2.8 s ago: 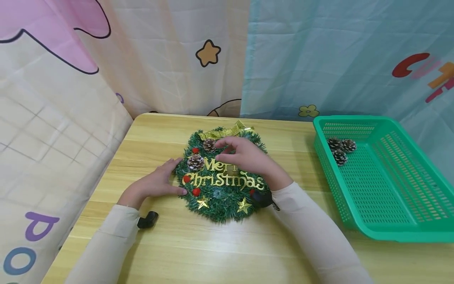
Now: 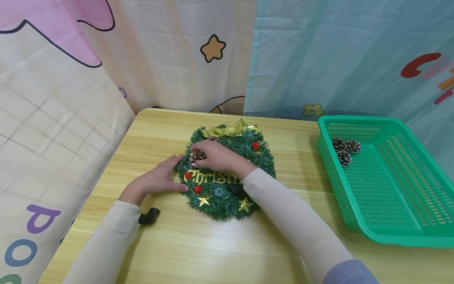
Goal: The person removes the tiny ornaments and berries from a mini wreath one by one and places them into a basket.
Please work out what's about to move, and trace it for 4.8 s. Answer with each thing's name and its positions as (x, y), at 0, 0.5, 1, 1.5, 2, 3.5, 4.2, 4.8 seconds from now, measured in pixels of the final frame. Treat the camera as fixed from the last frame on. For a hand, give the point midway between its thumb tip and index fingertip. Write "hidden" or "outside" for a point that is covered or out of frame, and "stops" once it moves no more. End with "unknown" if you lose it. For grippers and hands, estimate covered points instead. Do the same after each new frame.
white-tipped pine cone: (197, 159) (198, 159) (198, 158) (198, 157) (200, 156) (216, 161) (227, 156) (236, 149)
right hand: (189, 158) (191, 158) (192, 160) (191, 159) (193, 156) (209, 162) (222, 155) (231, 150)

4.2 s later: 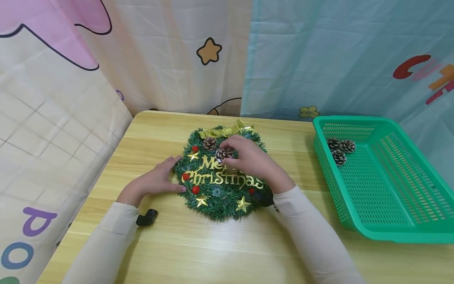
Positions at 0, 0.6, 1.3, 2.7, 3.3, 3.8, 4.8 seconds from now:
white-tipped pine cone: (224, 156) (233, 150) (240, 139) (255, 142) (270, 144) (284, 141) (321, 144)
right hand: (219, 156) (228, 151) (235, 141) (250, 144) (266, 147) (280, 143) (317, 145)

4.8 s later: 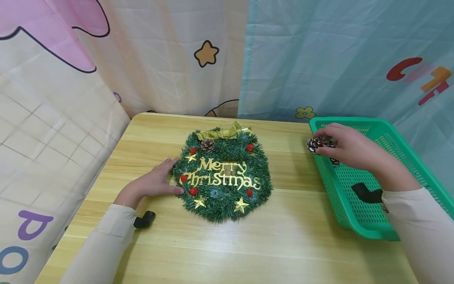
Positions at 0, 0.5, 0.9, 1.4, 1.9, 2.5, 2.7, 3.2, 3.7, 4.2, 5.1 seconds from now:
white-tipped pine cone: (317, 144) (331, 149) (338, 153) (346, 156) (350, 156) (354, 157) (355, 157) (355, 158) (351, 159) stops
right hand: (314, 146) (329, 150) (337, 153) (344, 154) (348, 153) (353, 154) (354, 153) (354, 153) (352, 155) stops

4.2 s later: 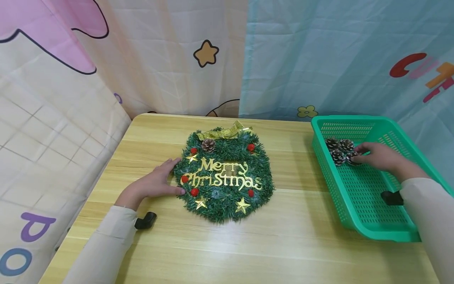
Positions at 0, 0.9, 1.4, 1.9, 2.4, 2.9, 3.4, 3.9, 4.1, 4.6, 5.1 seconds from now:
right hand: (354, 154) (353, 156) (353, 156) (353, 156) (352, 155) (353, 154) (354, 151) (354, 149) (351, 147) (345, 142) (342, 141)

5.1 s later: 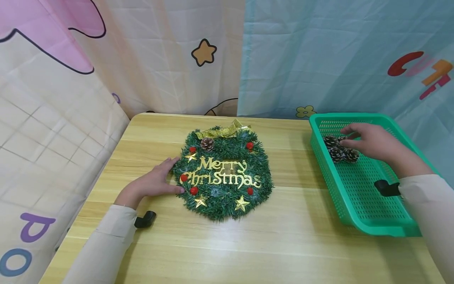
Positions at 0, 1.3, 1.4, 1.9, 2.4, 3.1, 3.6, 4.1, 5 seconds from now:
right hand: (340, 138) (331, 126) (330, 125) (318, 123) (308, 123) (294, 123) (286, 125) (279, 126) (266, 127)

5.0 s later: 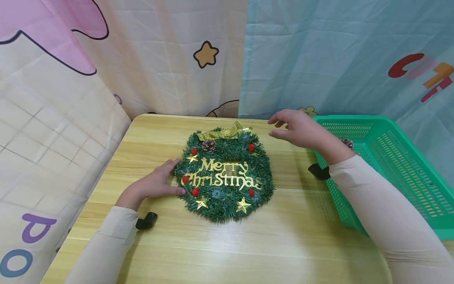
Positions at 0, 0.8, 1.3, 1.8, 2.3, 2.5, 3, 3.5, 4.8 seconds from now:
right hand: (268, 129) (254, 135) (246, 140) (237, 142) (229, 141) (225, 141) (215, 141) (209, 140) (203, 144)

